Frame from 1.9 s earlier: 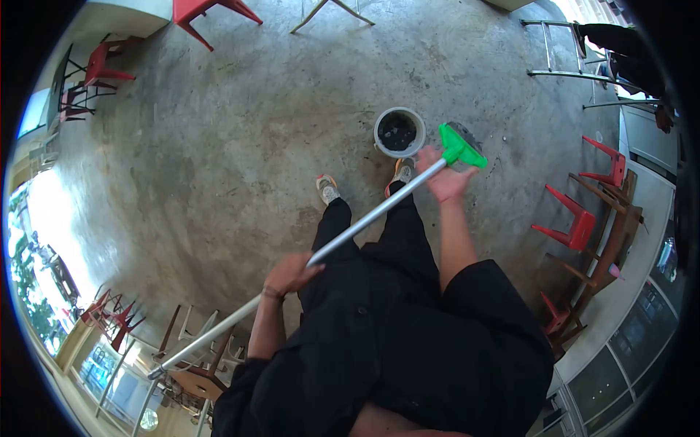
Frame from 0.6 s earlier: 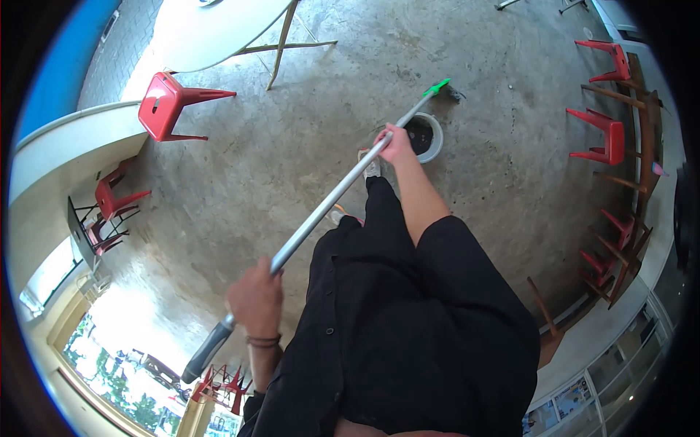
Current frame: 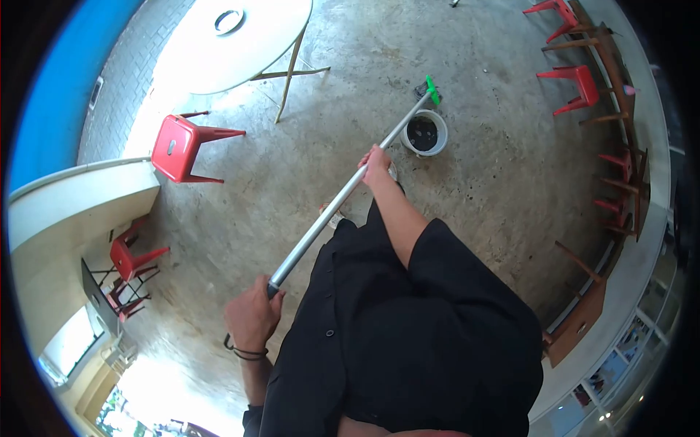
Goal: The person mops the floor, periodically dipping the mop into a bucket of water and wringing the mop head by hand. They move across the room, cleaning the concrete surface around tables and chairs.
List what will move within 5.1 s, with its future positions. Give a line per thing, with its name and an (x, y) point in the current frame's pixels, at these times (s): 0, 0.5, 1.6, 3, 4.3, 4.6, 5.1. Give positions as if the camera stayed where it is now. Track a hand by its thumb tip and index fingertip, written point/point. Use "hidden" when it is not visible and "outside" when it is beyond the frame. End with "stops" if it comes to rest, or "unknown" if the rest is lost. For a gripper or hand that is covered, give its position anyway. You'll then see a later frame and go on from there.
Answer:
string mop with green head and silver handle: (357, 179) (409, 136) (346, 217) (494, 259) (401, 297) (360, 353) (337, 353)
left hand: (280, 295)/(268, 284) (323, 238)/(312, 226) (219, 336)/(197, 319) outside/(432, 428) (342, 395)/(341, 386) (313, 392)/(329, 397) (279, 409)/(290, 410)
right hand: (374, 148)/(372, 152) (424, 115)/(416, 117) (344, 180)/(348, 185) (469, 212)/(465, 215) (389, 255)/(381, 260) (344, 332)/(340, 339) (314, 368)/(311, 365)

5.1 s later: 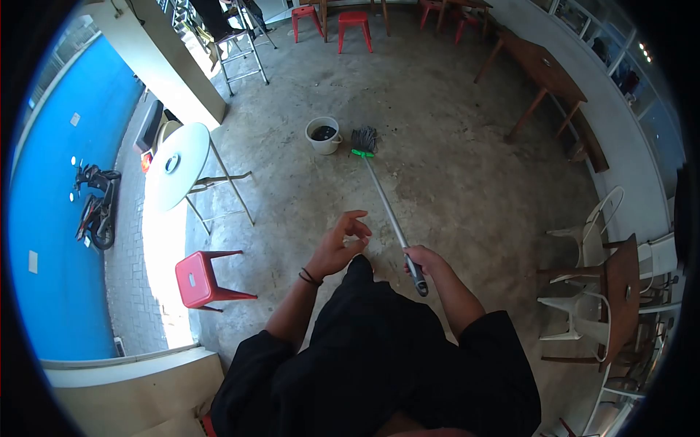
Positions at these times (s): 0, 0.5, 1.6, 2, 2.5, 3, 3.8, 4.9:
string mop with green head and silver handle: (385, 200) (408, 299) (393, 357) (414, 412) (420, 425) (408, 358) outside (416, 358)
left hand: (365, 241)/(366, 215) (376, 349)/(380, 330) outside outside outside outside/(352, 435) outside (307, 427)/(309, 419)
right hand: (404, 249)/(403, 256) (436, 392)/(439, 395) (402, 394)/(403, 397) outside outside (411, 388)/(407, 396) outside (414, 397)/(409, 402)

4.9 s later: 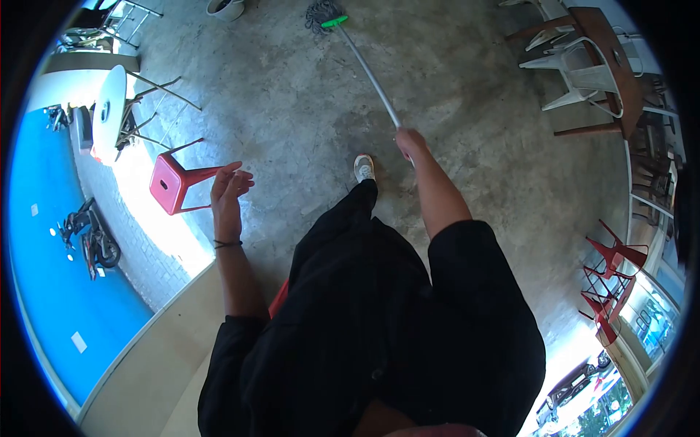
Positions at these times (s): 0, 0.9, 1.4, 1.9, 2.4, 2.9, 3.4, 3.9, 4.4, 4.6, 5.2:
string mop with green head and silver handle: (370, 74) (404, 228) (408, 48) (396, 93) (360, 189) (397, 11) (374, 14) (323, 135) outside outside (347, 46)
left hand: (237, 172)/(241, 164) (339, 196)/(344, 189) (261, 59)/(267, 58) (239, 92)/(247, 89) (260, 79)/(267, 80) outside/(267, 0) outside (229, 20)/(236, 23) outside outside outside
right hand: (399, 129)/(401, 145) (384, 346)/(383, 353) (399, 95)/(391, 104) (390, 174)/(381, 190) (320, 310)/(320, 321) (392, 47)/(383, 59) (355, 57)/(352, 71) (277, 259)/(279, 274) (350, 10)/(347, 27) outside (312, 116)/(310, 137)

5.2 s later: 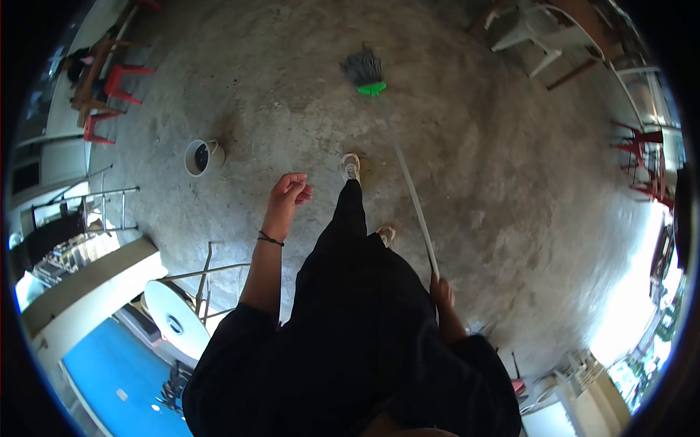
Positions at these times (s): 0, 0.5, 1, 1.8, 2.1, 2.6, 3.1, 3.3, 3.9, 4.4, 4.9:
string mop with green head and silver handle: (408, 180) (424, 212) (428, 29) (405, 252) (426, 214) (474, 69) (424, 228) (396, 266) (482, 119) (483, 141) (397, 275)
left hand: (301, 182)/(305, 178) (351, 160)/(355, 158) (299, 87)/(301, 88) (360, 173)/(362, 172) (370, 143)/(371, 145) (341, 75)/(342, 77) (360, 152)/(363, 151) (381, 187)/(383, 187) (375, 112)/(374, 114) (414, 124)/(412, 126) (445, 246)/(442, 243)
right hand: (435, 274)/(438, 284) (420, 320)/(417, 324) (423, 65)/(422, 73) (381, 370)/(376, 376) (402, 314)/(391, 319) (469, 105)/(462, 121) (392, 324)/(387, 332) (350, 372)/(347, 380) (465, 165)/(454, 180) (463, 203)/(454, 213) (326, 382)/(320, 385)

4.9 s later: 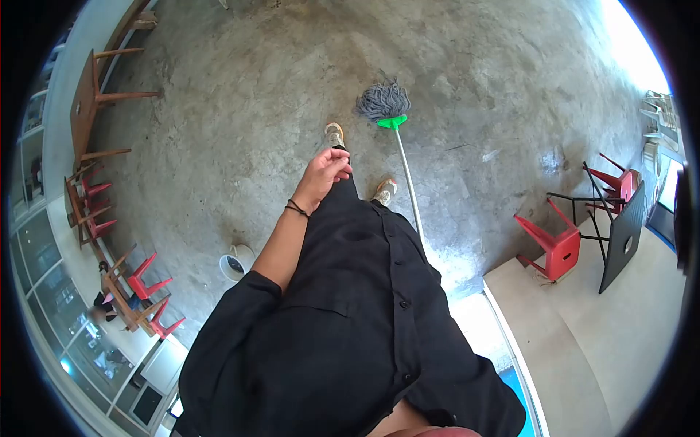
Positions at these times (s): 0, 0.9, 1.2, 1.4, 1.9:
string mop with green head and silver handle: (413, 199) outside (364, 51) (377, 142) (375, 122)
left hand: (345, 159)/(348, 157) (255, 62)/(260, 64) (255, 70)/(262, 72) (268, 88)/(274, 90) (283, 70)/(288, 73)
right hand: (437, 337)/(439, 343) (349, 15)/(350, 29) (381, 117)/(387, 137) (377, 251)/(384, 266) (367, 223)/(366, 248)

